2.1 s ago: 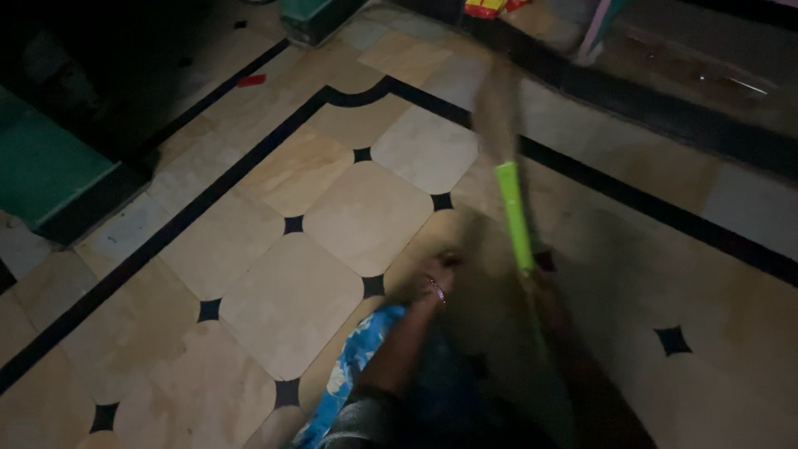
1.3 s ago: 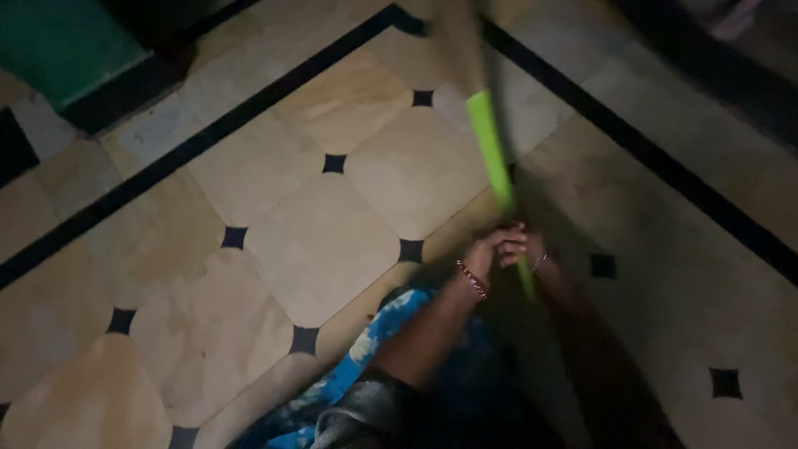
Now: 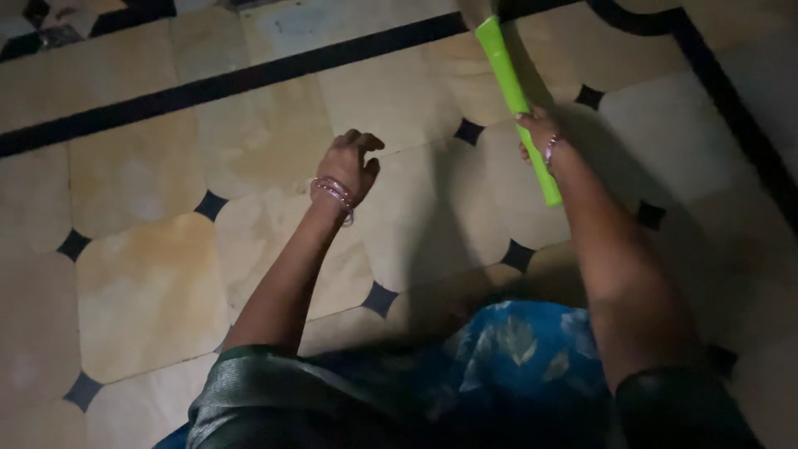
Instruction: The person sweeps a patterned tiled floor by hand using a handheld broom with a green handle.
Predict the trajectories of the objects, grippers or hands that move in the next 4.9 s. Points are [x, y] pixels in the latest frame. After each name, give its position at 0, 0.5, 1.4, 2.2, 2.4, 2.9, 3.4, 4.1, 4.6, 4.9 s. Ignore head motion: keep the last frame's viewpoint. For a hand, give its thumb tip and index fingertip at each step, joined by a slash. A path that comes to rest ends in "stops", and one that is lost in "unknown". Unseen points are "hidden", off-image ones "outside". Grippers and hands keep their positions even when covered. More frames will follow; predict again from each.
grass broom with green handle: [491, 37] [411, 80] [272, 169] [368, 162] [287, 181] [232, 121] [386, 226] [368, 176] [343, 197] [221, 169]
left hand: [373, 162]/[378, 147] [324, 230]/[329, 213] [238, 245]/[236, 231] [274, 250]/[277, 237] [296, 261]/[299, 249] [323, 243]/[314, 231] [327, 274]/[309, 263] [323, 247]/[304, 249] [299, 255]/[289, 263] [228, 244]/[214, 263]
right hand: [518, 116]/[521, 110] [491, 155]/[496, 137] [345, 236]/[349, 215] [385, 250]/[391, 250] [355, 266]/[359, 262] [341, 261]/[340, 242] [408, 192]/[405, 183] [420, 184]/[418, 177] [421, 187]/[417, 180] [417, 191]/[413, 182]

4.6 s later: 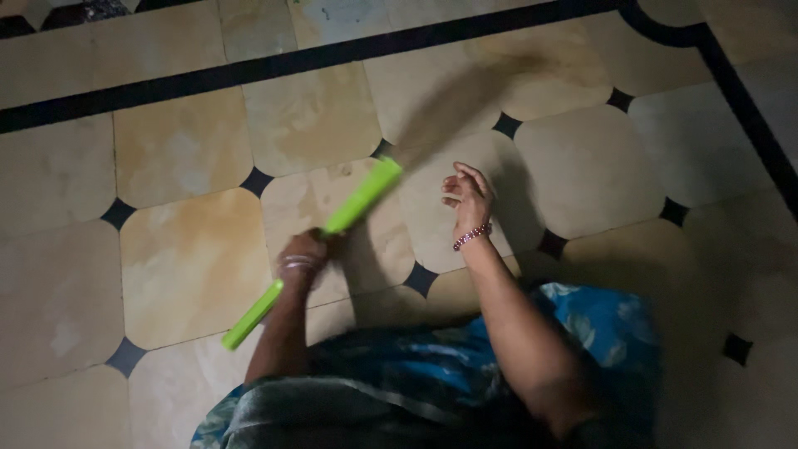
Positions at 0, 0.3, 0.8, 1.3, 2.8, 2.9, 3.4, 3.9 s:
grass broom with green handle: [379, 178] [262, 142] [422, 184] [221, 151] [226, 292] [182, 280] [5, 198] [14, 277]
left hand: [334, 233]/[322, 240] [267, 219]/[250, 236] [374, 233]/[360, 236] [243, 221]/[233, 244] [180, 361]/[169, 379] [158, 355]/[151, 376] [83, 266]/[100, 276] [182, 246]/[188, 250]
right hand: [462, 173]/[458, 165] [458, 177]/[454, 167] [453, 175]/[451, 168] [445, 179]/[442, 173] [438, 213]/[435, 206] [439, 216]/[437, 210] [399, 229]/[395, 221] [199, 279]/[215, 256]

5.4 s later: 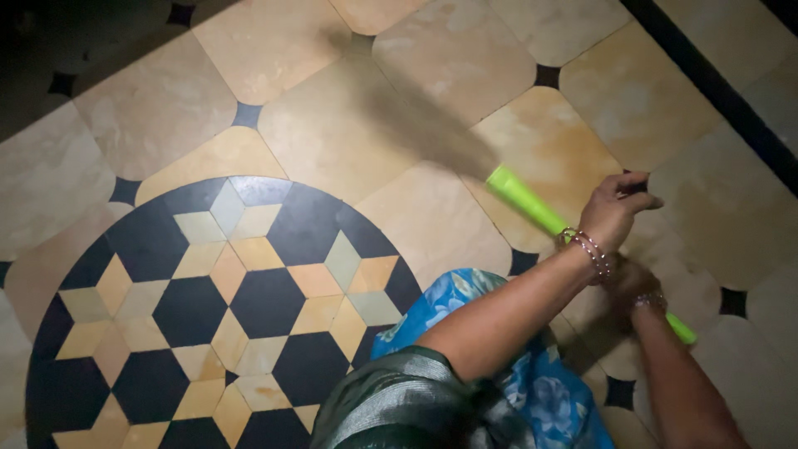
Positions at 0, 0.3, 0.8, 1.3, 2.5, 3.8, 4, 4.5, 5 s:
grass broom with green handle: [509, 187] [522, 147] [493, 163] [377, 159] [619, 140] [753, 277] [714, 213] outside [687, 201]
left hand: [654, 197]/[644, 180] [657, 203]/[645, 181] [661, 205]/[653, 184] [614, 161]/[610, 141] [623, 184]/[629, 170] [625, 189]/[636, 177] [627, 191]/[636, 180] [623, 204]/[631, 195] [622, 225]/[627, 218]
right hand: [592, 266]/[609, 253] [591, 254]/[608, 244] [574, 253]/[592, 244] [485, 220]/[496, 197] [643, 248]/[661, 247] [664, 319]/[637, 314] [648, 276]/[638, 279] [679, 319]/[663, 319] [623, 278]/[599, 286]

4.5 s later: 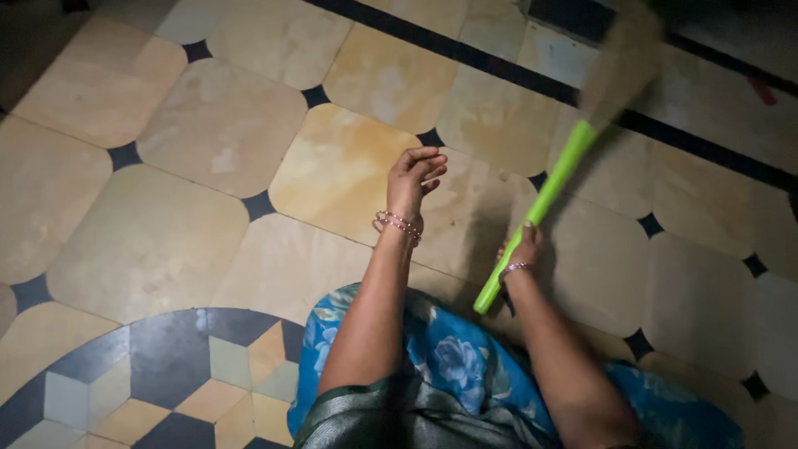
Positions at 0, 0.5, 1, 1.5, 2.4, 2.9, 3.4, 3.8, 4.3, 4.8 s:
grass broom with green handle: [577, 141] [485, 135] [642, 218] [509, 146] [559, 183] [754, 245] [627, 194] [680, 179] [642, 206] [640, 163]
left hand: [429, 163]/[432, 153] [441, 178]/[442, 171] [448, 185]/[453, 179] [444, 199]/[448, 194] [446, 213]/[449, 207] [446, 209]/[452, 206] [446, 214]/[452, 212] [444, 219]/[451, 215] stops
right hand: [530, 222]/[522, 228] [481, 214]/[469, 230] [575, 252]/[544, 256] [494, 234]/[480, 248] [529, 247]/[507, 265] [661, 268]/[631, 259] [589, 247]/[564, 262] [610, 245]/[583, 255] [598, 251]/[572, 259] [574, 246]/[547, 259]

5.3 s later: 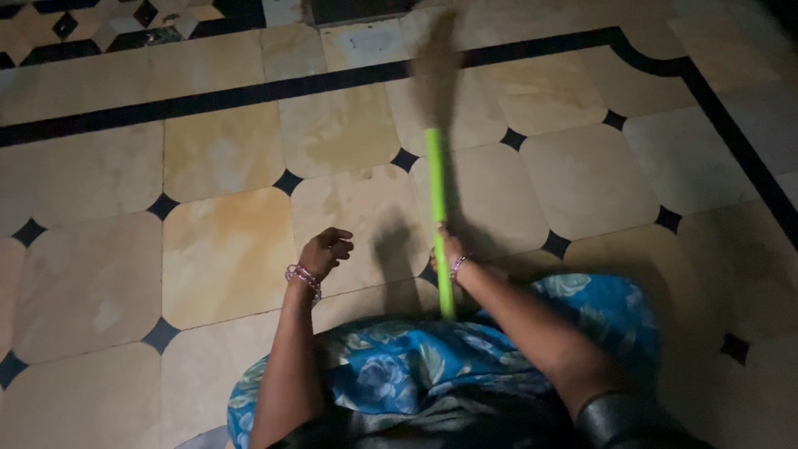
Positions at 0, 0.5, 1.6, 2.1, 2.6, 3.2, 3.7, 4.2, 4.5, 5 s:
grass broom with green handle: [434, 146] [364, 118] [438, 238] [310, 156] [340, 164] [335, 99] [331, 149] [272, 156] [286, 181] [230, 249]
left hand: [345, 247]/[349, 238] [385, 235]/[386, 231] [363, 279]/[353, 262] [306, 230]/[285, 229] [323, 230]/[305, 223] [344, 211]/[331, 201] [380, 208]/[351, 197] [348, 192]/[328, 181] [353, 189]/[335, 177] [346, 187]/[329, 176]
right hand: [438, 220]/[433, 246] [407, 233]/[406, 222] [440, 200]/[433, 197] [465, 190]/[459, 188] [455, 197]/[450, 194] [406, 226]/[402, 222] [376, 249]/[374, 249] [387, 233]/[380, 217] [400, 218]/[396, 202] [366, 240]/[360, 228]

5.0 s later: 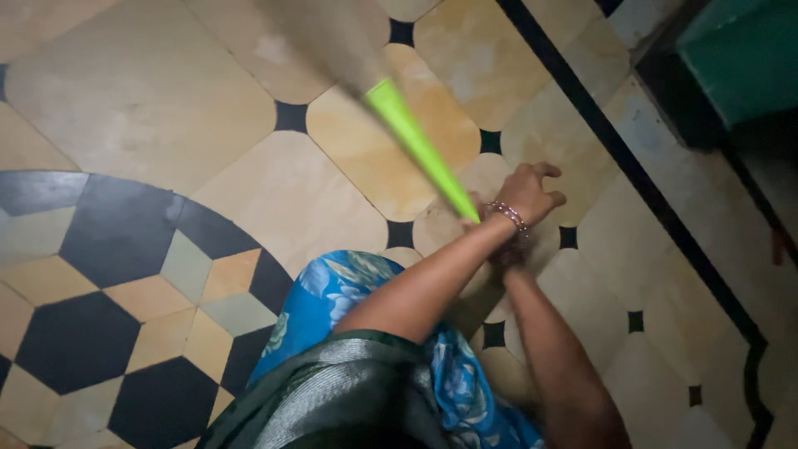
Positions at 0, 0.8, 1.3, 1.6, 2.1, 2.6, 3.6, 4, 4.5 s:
grass broom with green handle: [389, 104] [372, 201] [504, 131] [401, 226] [473, 126] [447, 168] [564, 99] [578, 203] [578, 117]
left hand: [562, 200]/[555, 175] [568, 196]/[561, 172] [560, 198]/[552, 175] [559, 196]/[553, 172] [555, 194]/[549, 172] [555, 193]/[551, 171] [550, 214]/[546, 198] [549, 218]/[546, 199] [540, 250]/[517, 224]
right hand: [472, 227]/[476, 213] [480, 280]/[485, 271] [536, 259]/[547, 237] [491, 300]/[504, 281] [503, 254]/[511, 248] [509, 274]/[520, 271] [542, 221]/[527, 222] [523, 265]/[512, 265] [529, 251]/[521, 251]

